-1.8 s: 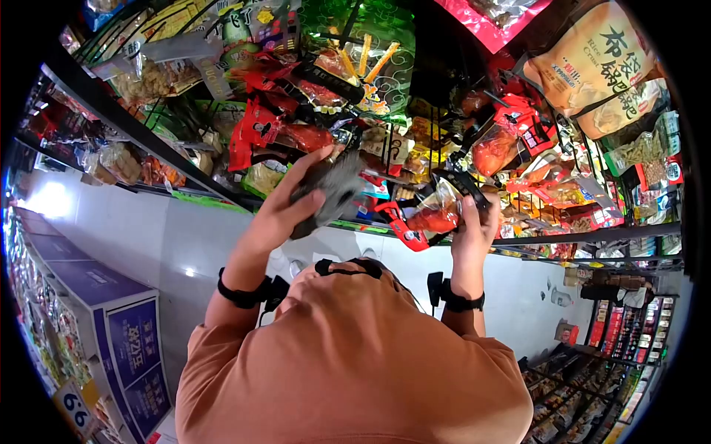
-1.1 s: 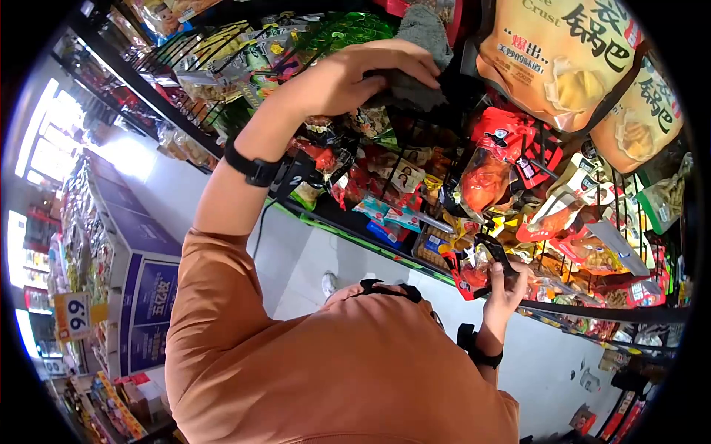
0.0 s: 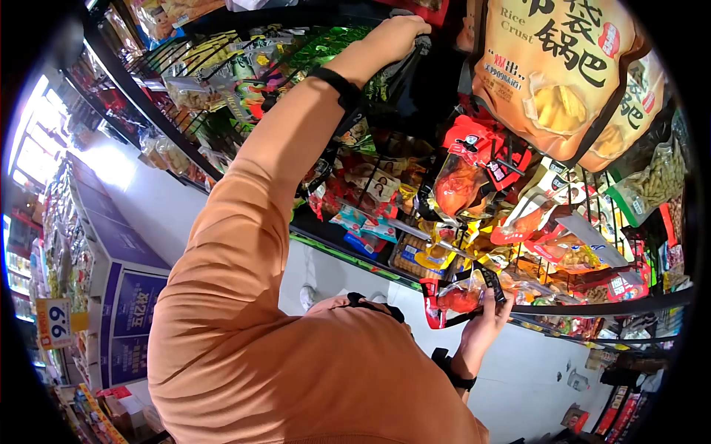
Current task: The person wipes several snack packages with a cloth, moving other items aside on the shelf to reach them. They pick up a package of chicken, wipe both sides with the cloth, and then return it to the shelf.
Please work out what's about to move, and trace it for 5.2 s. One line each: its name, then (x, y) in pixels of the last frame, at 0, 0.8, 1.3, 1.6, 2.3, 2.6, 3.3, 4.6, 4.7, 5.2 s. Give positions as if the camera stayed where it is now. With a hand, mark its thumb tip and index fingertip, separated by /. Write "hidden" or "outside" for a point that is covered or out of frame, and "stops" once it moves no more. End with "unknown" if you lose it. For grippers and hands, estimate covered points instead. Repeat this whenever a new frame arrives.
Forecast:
gray cleaning cloth: (411, 44) (396, 78) (390, 109) (402, 99) hidden hidden (384, 144) (324, 200) (343, 208) (319, 192)
red chicken leg package: (458, 299) (432, 290) (426, 288) (430, 291) (453, 315) (456, 316) (394, 268) (383, 226) (368, 232) (389, 187)
left hand: (411, 32)/(431, 24) (395, 64)/(420, 54) (392, 106)/(399, 81) (403, 101)/(406, 78) (417, 63)/(417, 56) (423, 55)/(423, 54) (371, 128)/(368, 108) (341, 203)/(345, 193) (353, 212)/(358, 204) (340, 187)/(336, 175)
right hand: (490, 287)/(495, 291) (465, 273)/(469, 277) (454, 272)/(459, 275) (457, 278)/(462, 278) (485, 306)/(485, 309) (487, 307)/(487, 311) (416, 249)/(422, 249) (462, 228)/(488, 221) (422, 231)/(440, 209) (403, 156)/(411, 153)

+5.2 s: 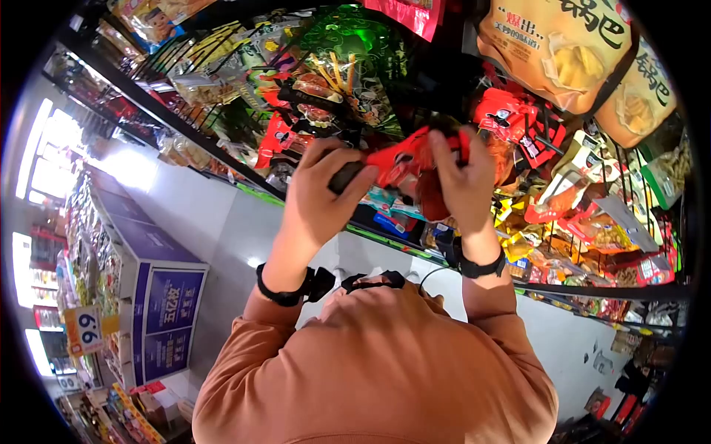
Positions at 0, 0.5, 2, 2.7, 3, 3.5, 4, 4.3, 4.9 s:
gray cleaning cloth: (345, 178) (303, 219) (232, 204) (233, 209) (262, 217) (345, 217) (360, 195) (342, 194) (257, 206)
red chicken leg package: (420, 169) (411, 131) hidden hidden hidden hidden hidden hidden hidden
red chicken leg package: (311, 89) (311, 89) (311, 89) (270, 116) (299, 154) (403, 180) (419, 136) (409, 127) hidden
left hand: (368, 171)/(362, 158) (307, 191)/(304, 186) (236, 189)/(240, 187) (238, 185)/(245, 167) (272, 174)/(285, 150) (384, 189)/(396, 174) (370, 159)/(368, 136) (345, 162)/(347, 140) (260, 181)/(269, 170)
right hand: (433, 134)/(441, 131) (422, 80)/(432, 81) (365, 94)/(388, 84) (278, 155)/(261, 149) (307, 209)/(281, 200) (426, 149)/(427, 142) (438, 100)/(444, 107) (432, 90)/(439, 98) (470, 52)/(478, 53)

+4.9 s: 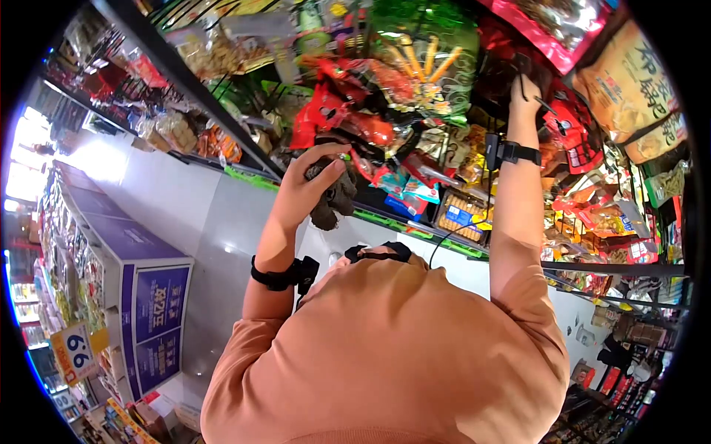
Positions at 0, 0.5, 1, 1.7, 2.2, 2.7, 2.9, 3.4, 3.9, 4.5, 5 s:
gray cleaning cloth: (333, 194) (269, 221) (287, 221) (418, 217) (450, 209) (416, 211) (380, 214) (302, 231) (297, 235) (440, 196) (470, 181)
red chicken leg package: (380, 80) (360, 79) (369, 99) (516, 149) (525, 130) (507, 91) (503, 80) (507, 65) stops
red chicken leg package: hidden hidden hidden (366, 82) (366, 82) (366, 82) (366, 82) (359, 84) (377, 71) (491, 139) (500, 134)
left hand: (341, 165)/(347, 151) (274, 191)/(282, 182) (297, 189)/(302, 167) (442, 194)/(445, 156) (471, 181)/(465, 144) (439, 187)/(441, 154) (403, 189)/(408, 159) (317, 201)/(324, 183) (307, 209)/(317, 198) (464, 168)/(462, 148) (487, 149)/(476, 142)
right hand: (521, 60)/(526, 61) (376, 94)/(394, 69) (386, 132)/(399, 100) (512, 184)/(519, 169) (514, 168)/(532, 157) (498, 114)/(508, 114) (504, 91)/(508, 92) (382, 103)/(388, 89) (405, 88)/(406, 82) (518, 162)/(514, 159) (524, 159)/(523, 163)

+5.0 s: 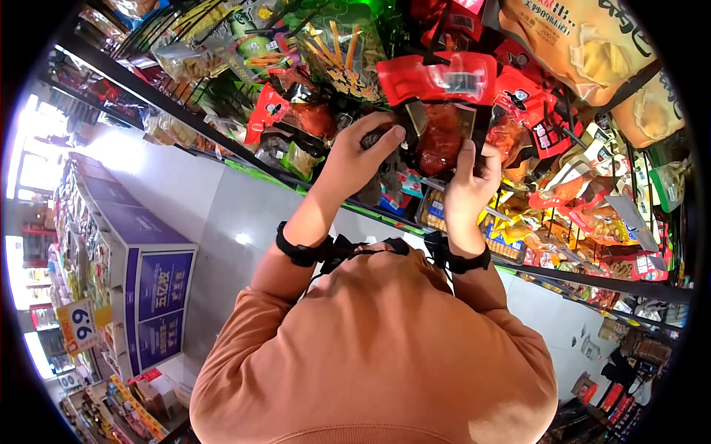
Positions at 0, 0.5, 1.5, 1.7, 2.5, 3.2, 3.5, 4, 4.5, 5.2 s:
gray cleaning cloth: (383, 169) (375, 167) (263, 196) (232, 210) (211, 227) (333, 196) (364, 178) (362, 150) (364, 137) (244, 193)
red chicken leg package: (440, 113) (434, 114) (450, 53) (449, 56) (443, 45) (443, 45) (443, 45) (443, 45) (443, 45) hidden
red chicken leg package: (298, 87) (298, 87) (298, 87) (298, 87) (292, 82) (405, 154) (435, 137) (432, 122) (433, 113) (435, 63)
left hand: (400, 129)/(395, 124) (395, 122)/(390, 118) (258, 157)/(269, 147) (223, 173)/(233, 163) (206, 200)/(218, 196) (361, 168)/(369, 152) (392, 150)/(391, 140) (387, 138)/(385, 130) (385, 126)/(383, 117) (246, 162)/(250, 152)
right hand: (465, 140)/(465, 145) (459, 140)/(458, 148) (467, 70)/(464, 69) (460, 74)/(471, 76) (294, 87)/(294, 78) (409, 205)/(425, 206) (438, 189)/(459, 191) (438, 173)/(458, 172) (426, 153)/(447, 136) (412, 94)/(452, 99)

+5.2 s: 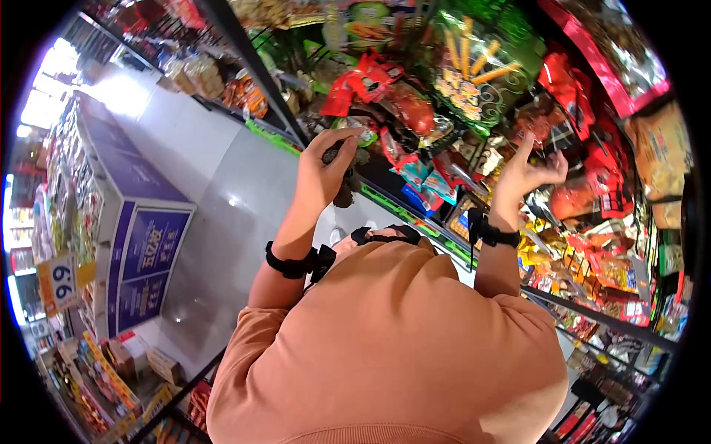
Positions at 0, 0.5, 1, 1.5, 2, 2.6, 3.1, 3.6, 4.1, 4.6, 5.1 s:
gray cleaning cloth: (341, 175) (294, 194) (306, 195) (299, 199) (355, 192) (464, 193) (466, 197) (380, 192) (268, 219) (285, 210) (380, 181)
red chicken leg package: (400, 100) (400, 100) (392, 92) (390, 92) (405, 87) (529, 159) (534, 134) (543, 126) (537, 124) (537, 124) hidden
red chicken leg package: hidden hidden hidden hidden hidden (394, 81) (394, 81) (394, 81) (383, 80) (433, 71) (534, 151)
left hand: (354, 140)/(359, 130) (299, 158)/(305, 151) (317, 163)/(323, 158) (313, 165)/(319, 162) (371, 163)/(376, 160) (484, 168)/(483, 157) (485, 170)/(490, 153) (394, 167)/(400, 150) (273, 188)/(282, 178) (291, 194)/(297, 180) (383, 175)/(398, 158)
right hand: (526, 131)/(556, 149) (476, 121)/(517, 109) (390, 112)/(414, 81) (392, 111)/(405, 85) (432, 124)/(434, 93) (549, 173)/(540, 161) (552, 148)/(546, 138) (532, 140)/(567, 158) (366, 88)/(386, 63) (443, 67)/(448, 61) (569, 158)/(571, 148)

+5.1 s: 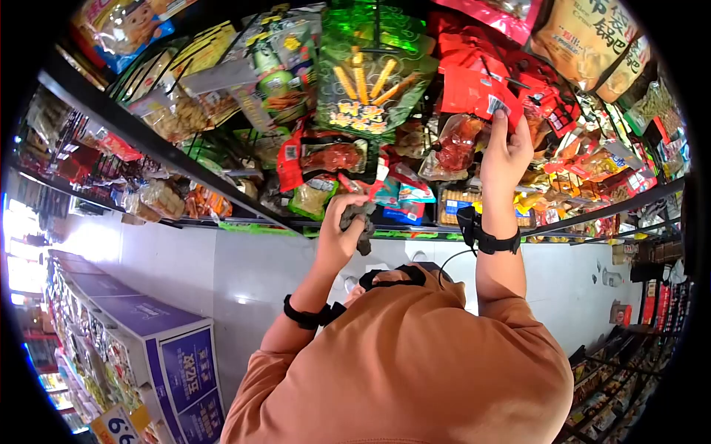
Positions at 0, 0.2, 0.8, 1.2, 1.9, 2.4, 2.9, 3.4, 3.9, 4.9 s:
gray cleaning cloth: (359, 224) (402, 191) (433, 160) (357, 227) (287, 281) (369, 206) (441, 185) (443, 188) (430, 165) (278, 314)
red chicken leg package: (469, 122) (481, 117) (469, 99) (471, 110) (471, 110) (471, 110) (471, 110) (471, 110) hidden hidden
red chicken leg package: (322, 159) (322, 159) (322, 159) (322, 159) (314, 163) (383, 170) (462, 135) (463, 142) (465, 118) (480, 118)
left hand: (358, 218)/(362, 197) (399, 183)/(407, 161) (439, 157)/(447, 130) (358, 218)/(363, 193) (288, 280)/(281, 256) (371, 182)/(359, 166) (457, 153)/(448, 153) (457, 162)/(449, 164) (448, 156)/(437, 126) (268, 292)/(258, 279)
right hand: (499, 110)/(496, 101) (513, 103)/(509, 95) (495, 81)/(496, 75) (460, 136)/(478, 126) (336, 175)/(321, 156) (423, 166)/(420, 157) (506, 120)/(504, 121) (504, 115)/(498, 111) (501, 90)/(493, 88) (317, 151)/(312, 120)

